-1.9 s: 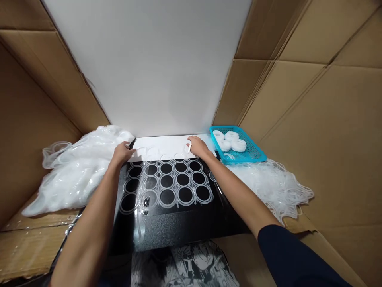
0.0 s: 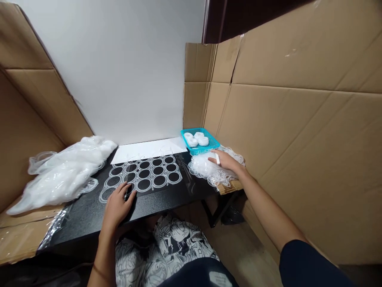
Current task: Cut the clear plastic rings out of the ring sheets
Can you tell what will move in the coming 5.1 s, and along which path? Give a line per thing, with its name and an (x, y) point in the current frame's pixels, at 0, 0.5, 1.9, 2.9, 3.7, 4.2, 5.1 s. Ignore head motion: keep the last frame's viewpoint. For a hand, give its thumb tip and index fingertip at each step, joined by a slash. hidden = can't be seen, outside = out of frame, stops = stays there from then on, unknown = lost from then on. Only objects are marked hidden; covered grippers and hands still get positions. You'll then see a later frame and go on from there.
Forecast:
slim metal tweezers: (217, 159) (201, 158) (180, 176) (184, 168) (167, 156) (167, 166) (171, 180)
left hand: (134, 190)/(132, 185) (135, 191)/(135, 185) (184, 193)/(181, 185) (182, 192)/(180, 186) (183, 192)/(180, 185) (170, 194)/(168, 187) (169, 194)/(167, 186)
right hand: (208, 158)/(209, 151) (193, 156)/(188, 154) (174, 173)/(169, 173) (176, 177)/(174, 180) (166, 154)/(163, 155) (161, 177)/(160, 180) (162, 182)/(159, 186)

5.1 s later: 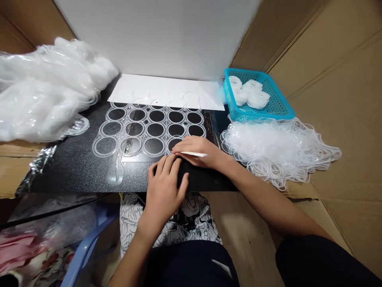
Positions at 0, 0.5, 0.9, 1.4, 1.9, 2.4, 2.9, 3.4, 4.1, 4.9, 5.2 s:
slim metal tweezers: (192, 154) (192, 133) (195, 136) (190, 126) (170, 128) (170, 135) (170, 134) (163, 158) (170, 135) (162, 126) (159, 95)
left hand: (184, 172)/(183, 160) (182, 175)/(182, 162) (182, 174)/(181, 162) (183, 172)/(182, 161) (165, 174)/(166, 161) (158, 172)/(158, 161) stops
right hand: (177, 154)/(171, 156) (175, 148)/(172, 150) (176, 149)/(172, 152) (178, 120)/(172, 119) (154, 137)/(151, 141) (152, 150)/(149, 154) (153, 148)/(150, 153) (157, 144)/(150, 143) (149, 149)/(148, 153) (152, 119)/(150, 121) (152, 94)/(154, 102)

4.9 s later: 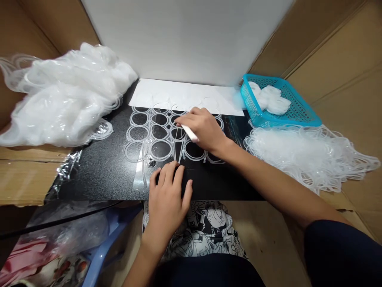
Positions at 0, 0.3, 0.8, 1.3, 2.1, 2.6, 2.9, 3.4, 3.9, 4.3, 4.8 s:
clear plastic ring sheet: (177, 128) (177, 130) (173, 131) (173, 131) (173, 129) (172, 131) (173, 131) (174, 130) (172, 129) (171, 131) (171, 132)
slim metal tweezers: (189, 132) (184, 101) (173, 136) (174, 139) (171, 152) (173, 142) (174, 159) (165, 149) (159, 87) (151, 134) (150, 149)
left hand: (187, 180)/(185, 168) (188, 179)/(186, 168) (166, 180)/(164, 167) (164, 181)/(164, 167) (165, 180)/(164, 167) (164, 182)/(164, 165) (165, 181)/(164, 165) (165, 181)/(163, 168) (164, 183)/(163, 169) (144, 179)/(142, 167) (145, 178)/(142, 165)
right hand: (180, 125)/(176, 127) (178, 99)/(177, 107) (154, 155)/(153, 159) (154, 156)/(153, 160) (156, 144)/(152, 145) (154, 159)/(152, 163) (155, 163)/(151, 167) (155, 134)/(150, 138) (146, 97)/(146, 104) (131, 156)/(131, 159) (131, 160)/(131, 165)

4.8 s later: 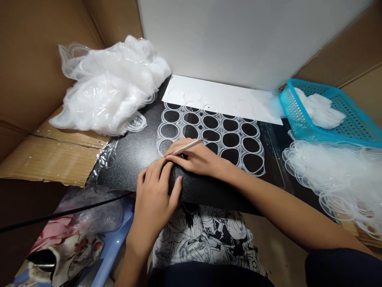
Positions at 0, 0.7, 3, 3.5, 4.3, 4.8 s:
clear plastic ring sheet: (210, 133) (208, 131) (206, 122) (208, 128) stops
slim metal tweezers: (186, 147) (180, 89) hidden (205, 120) (207, 129) (208, 100)
bunch of cut clear plastic rings: hidden hidden hidden (184, 129) (185, 129) (197, 103)
left hand: (177, 177)/(176, 163) (175, 175)/(173, 165) (173, 153)/(169, 144) (193, 159)/(191, 148) (195, 157)/(193, 144) (195, 159)/(192, 148)
right hand: (167, 157)/(164, 161) (167, 99)/(165, 104) unknown

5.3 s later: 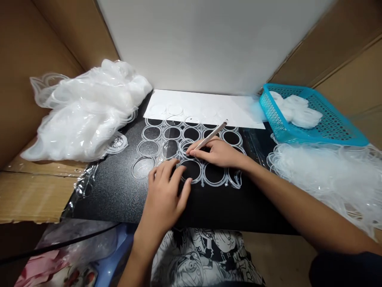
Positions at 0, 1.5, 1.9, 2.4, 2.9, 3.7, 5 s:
clear plastic ring sheet: (190, 143) (193, 145) (194, 146) (195, 145) (196, 146) (195, 147) (198, 146)
slim metal tweezers: (209, 137) (228, 110) (236, 141) (236, 153) (274, 119) (241, 157) (268, 143)
bunch of cut clear plastic rings: (188, 149) (211, 117) (211, 151) (213, 151) (240, 117) (217, 155) (235, 154)
left hand: (186, 178)/(186, 168) (201, 179)/(197, 168) (221, 182)/(217, 171) (224, 180)/(220, 167) (226, 185)/(220, 171) (222, 184)/(221, 171) (238, 189)/(238, 180)
right hand: (190, 151)/(186, 154) (210, 117)/(204, 120) (214, 156)/(210, 158) (216, 159)/(209, 162) (244, 119)/(235, 121) (218, 161)/(212, 164) (242, 157)/(235, 159)

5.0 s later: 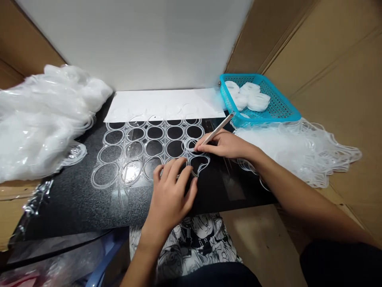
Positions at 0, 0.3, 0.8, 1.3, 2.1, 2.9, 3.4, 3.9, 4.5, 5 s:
slim metal tweezers: (216, 131) (217, 135) (219, 153) (203, 94) (217, 126) (199, 91) (198, 122) (197, 126) (198, 124) (199, 132)
bunch of cut clear plastic rings: (192, 146) (195, 147) (193, 145) (192, 109) (196, 129) (193, 102) (179, 128) (177, 130) stops
left hand: (193, 178)/(194, 169) (210, 177)/(206, 165) (212, 174)/(206, 164) (211, 177)/(207, 167) (210, 156)/(205, 148) (212, 160)/(207, 148) (191, 158)/(188, 148) (192, 157)/(187, 147) stops
right hand: (197, 147)/(193, 150) (200, 151)/(197, 154) (200, 151)/(193, 153) (194, 101)/(190, 107) (199, 134)/(195, 138) (192, 89)/(187, 93) (181, 133)/(178, 136) (180, 136)/(176, 139) (180, 135)/(176, 137) (179, 138)/(177, 141)

